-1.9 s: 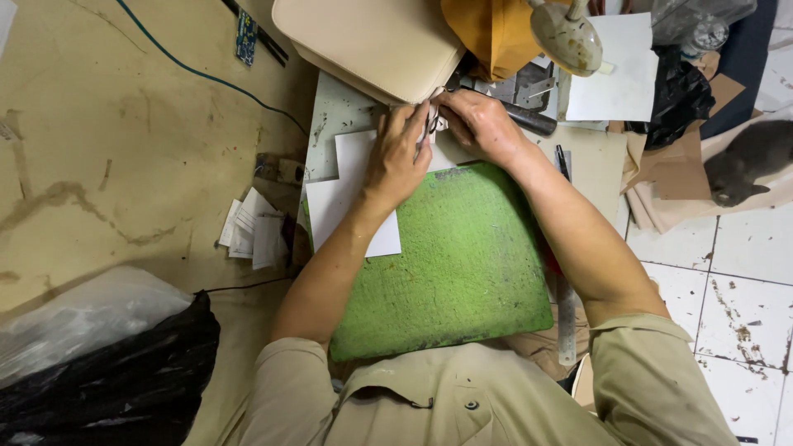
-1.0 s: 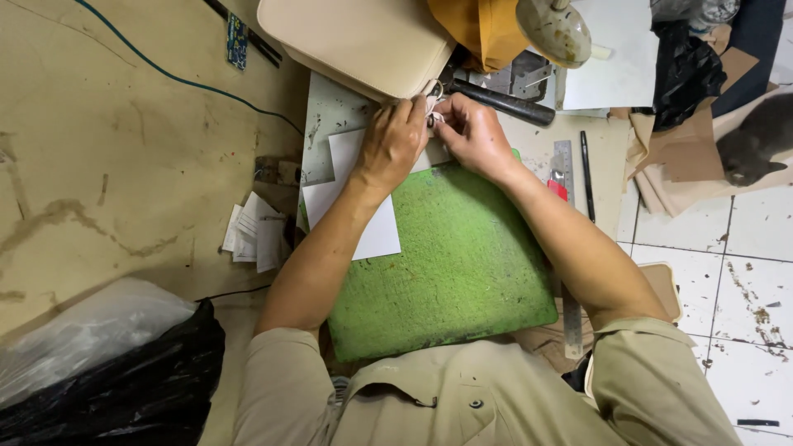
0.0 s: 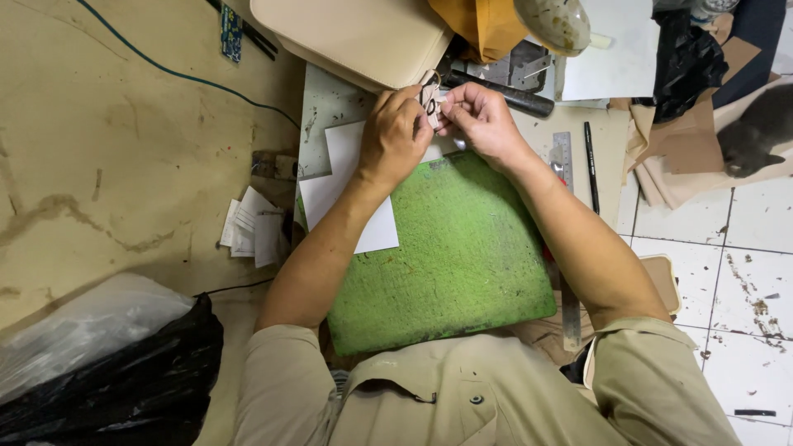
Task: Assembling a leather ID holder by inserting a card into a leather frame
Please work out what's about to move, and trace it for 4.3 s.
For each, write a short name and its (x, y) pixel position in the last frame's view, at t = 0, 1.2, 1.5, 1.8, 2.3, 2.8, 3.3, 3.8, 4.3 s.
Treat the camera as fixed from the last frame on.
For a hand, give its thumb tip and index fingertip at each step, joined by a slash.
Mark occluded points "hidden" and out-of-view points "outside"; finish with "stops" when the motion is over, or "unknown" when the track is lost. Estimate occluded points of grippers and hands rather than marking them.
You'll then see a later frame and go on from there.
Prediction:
beige leather ID holder with strap: (432, 109) (430, 128) (424, 135) stops
left hand: (423, 118)/(419, 116) (421, 112)/(419, 94) (422, 117)/(419, 113) stops
right hand: (444, 104)/(440, 103) (443, 130)/(443, 135) (441, 132)/(440, 121) (443, 121)/(439, 123) (446, 115)/(444, 118) (447, 123)/(446, 122) stops

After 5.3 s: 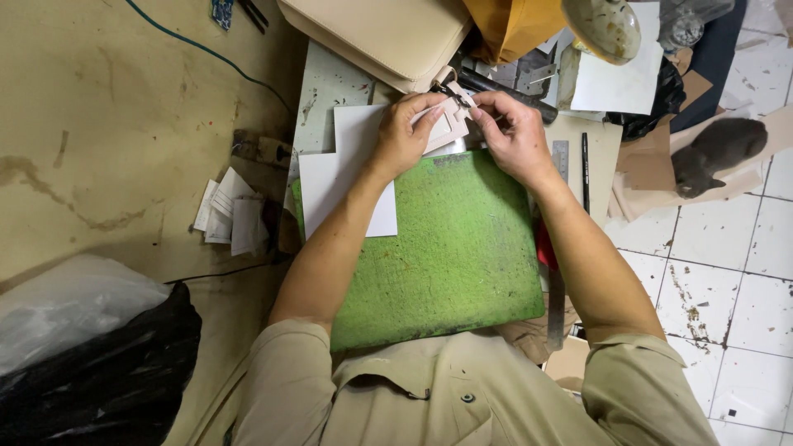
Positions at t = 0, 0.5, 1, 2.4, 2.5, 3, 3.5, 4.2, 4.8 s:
beige leather ID holder with strap: (444, 124) (443, 126) (444, 126) (442, 115) (442, 115) (441, 111) (435, 114) (439, 111) (442, 106)
left hand: (438, 109)/(446, 99) (445, 107)/(448, 99) (445, 109)/(446, 99) (457, 132)/(435, 84) (456, 127)/(436, 84) (449, 126)/(439, 93) (448, 129)/(440, 102) (445, 121)/(442, 95) (444, 117)/(441, 100)
right hand: (473, 107)/(468, 102) (476, 111)/(472, 104) (473, 112)/(471, 104) (462, 112)/(464, 112) (459, 114)/(460, 115) (453, 117)/(455, 118) (457, 105)/(448, 97) (458, 114)/(453, 95) (450, 119)/(453, 89)

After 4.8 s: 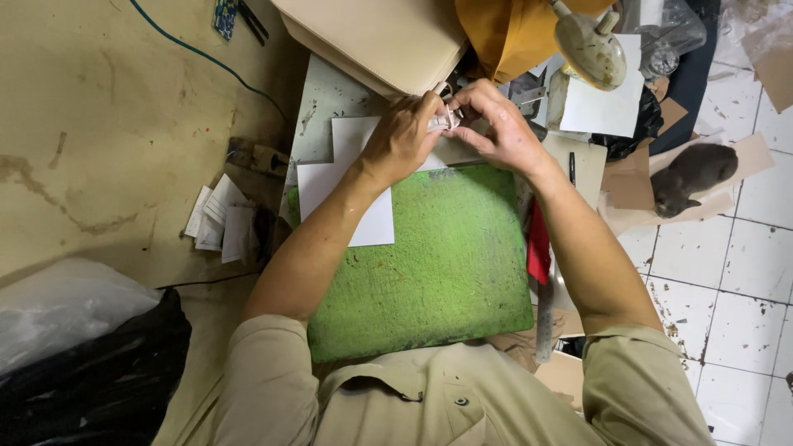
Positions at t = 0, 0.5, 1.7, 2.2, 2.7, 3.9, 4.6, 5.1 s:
left hand: (442, 133)/(440, 117) (433, 131)/(436, 107) (453, 126)/(437, 126) (439, 129)/(433, 127) (439, 131)/(437, 121) (443, 112)/(451, 101) (444, 117)/(446, 103) (449, 111)/(449, 97)
right hand: (448, 135)/(452, 108) (448, 134)/(451, 106) (454, 126)/(448, 103) (454, 131)/(448, 110) (458, 129)/(463, 109) (479, 109)/(485, 108) (467, 114)/(465, 115) (465, 116)/(475, 109)

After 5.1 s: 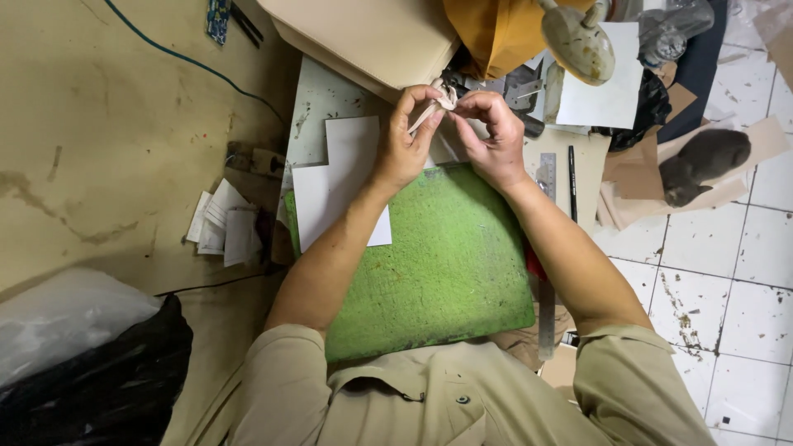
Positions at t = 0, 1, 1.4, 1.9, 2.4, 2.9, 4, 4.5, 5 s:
beige leather ID holder with strap: (426, 114) (428, 123) (429, 121) (436, 107) (437, 106) (438, 106) (439, 110) stops
left hand: (440, 109)/(439, 95) (440, 128)/(438, 105) (444, 123)/(442, 105) (460, 138)/(431, 87) (446, 129)/(432, 91) (442, 122)/(442, 110) (426, 124)/(409, 95) (428, 123)/(418, 87) (443, 130)/(434, 117)
right hand: (457, 113)/(466, 105) (456, 128)/(449, 111) (455, 127)/(458, 107) (456, 116)/(458, 105) (455, 118)/(461, 106) (451, 123)/(461, 111) (444, 125)/(453, 104) (442, 125)/(453, 107) (449, 132)/(457, 108)

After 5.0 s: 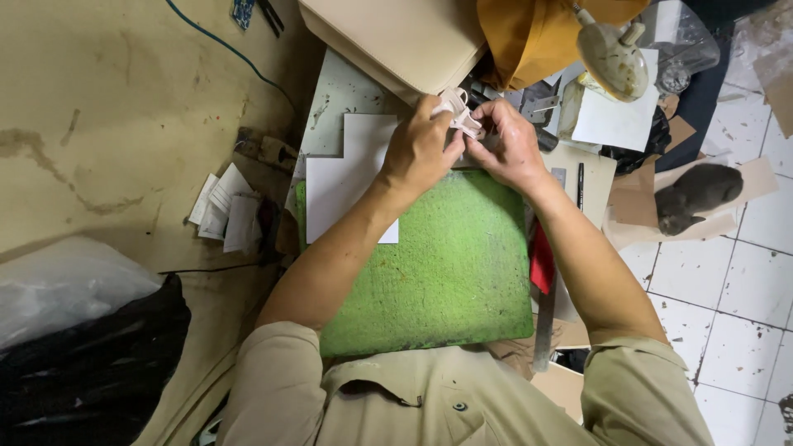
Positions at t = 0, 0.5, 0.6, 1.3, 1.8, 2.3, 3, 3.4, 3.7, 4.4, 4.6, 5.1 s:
beige leather ID holder with strap: (462, 119) (462, 126) (462, 127) (462, 114) (462, 130) (462, 121) (465, 139) (476, 152) (468, 158) (501, 235) (501, 234) (502, 209)
left hand: (461, 137)/(453, 123) (448, 131)/(449, 125) (449, 128)/(449, 120) (452, 112)/(455, 112) (451, 129)/(445, 114) (443, 118)/(446, 105) (434, 112)/(445, 109) (455, 137)/(449, 102) (452, 127)/(447, 104) (507, 224)/(502, 208) (502, 228)/(491, 217) (498, 220)/(497, 218)
right hand: (466, 139)/(477, 117) (472, 144)/(476, 125) (472, 146)/(476, 121) (463, 141)/(465, 119) (464, 129)/(473, 121) (459, 124)/(469, 123) (482, 136)/(485, 129) (504, 136)/(481, 124) (461, 145)/(470, 114) (515, 217)/(522, 182) (507, 220)/(515, 215) (500, 223)/(523, 205)

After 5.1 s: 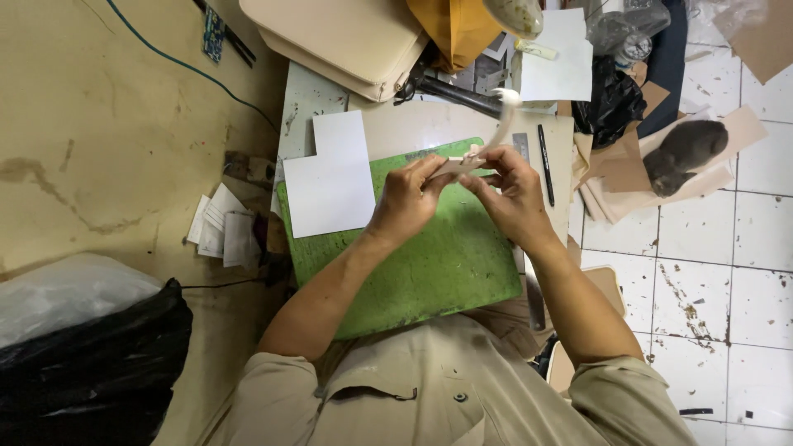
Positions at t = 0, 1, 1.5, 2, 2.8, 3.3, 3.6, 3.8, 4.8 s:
beige leather ID holder with strap: (456, 166) (475, 171) (482, 164) (485, 184) (491, 172) stops
left hand: (455, 177)/(453, 176) (461, 172)/(466, 157) (464, 174)/(457, 139) (472, 178)/(472, 138) (473, 177)/(476, 154) (470, 170)/(475, 156) (472, 170)/(474, 156) (474, 176)/(475, 157) (469, 169)/(475, 154)
right hand: (456, 178)/(474, 158) (497, 167)/(505, 145) (494, 176)/(518, 146) (495, 175)/(494, 182) (501, 174)/(497, 175) (499, 175)/(495, 170) (495, 175)/(495, 168) stops

